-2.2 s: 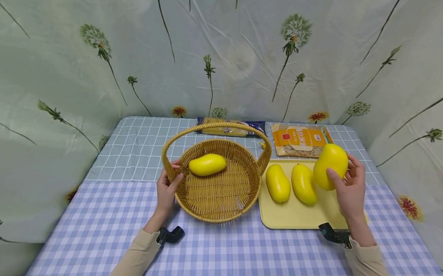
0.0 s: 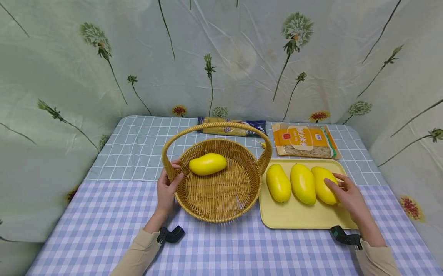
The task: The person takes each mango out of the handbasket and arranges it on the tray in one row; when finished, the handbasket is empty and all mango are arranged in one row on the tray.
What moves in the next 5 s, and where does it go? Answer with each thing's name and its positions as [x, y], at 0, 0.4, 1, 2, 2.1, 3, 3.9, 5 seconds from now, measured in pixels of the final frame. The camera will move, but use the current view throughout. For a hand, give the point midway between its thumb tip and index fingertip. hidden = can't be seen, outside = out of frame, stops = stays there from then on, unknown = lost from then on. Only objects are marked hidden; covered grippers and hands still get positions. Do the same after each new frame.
right hand: [331, 179] [331, 179] [336, 179] [314, 178] [307, 178] [235, 178] [203, 160] [203, 163]

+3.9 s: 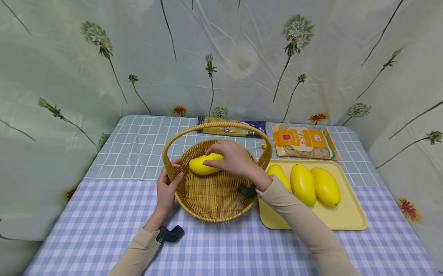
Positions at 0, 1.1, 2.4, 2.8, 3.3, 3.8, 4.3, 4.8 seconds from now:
yellow mango: [208, 164] [207, 164] [212, 172] [216, 173] [218, 171] [221, 171] [229, 172] [250, 170]
right hand: [203, 160] [203, 163] [205, 172] [208, 171] [211, 169] [214, 169] [226, 174] [250, 171]

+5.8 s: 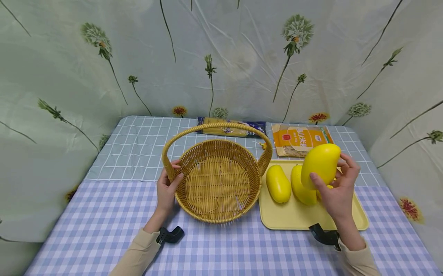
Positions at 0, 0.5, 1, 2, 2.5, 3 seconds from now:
yellow mango: [320, 166] [340, 164] [349, 169] [347, 180] [345, 182] [343, 183]
right hand: [326, 164] [348, 163] [356, 167] [353, 178] [351, 180] [350, 180]

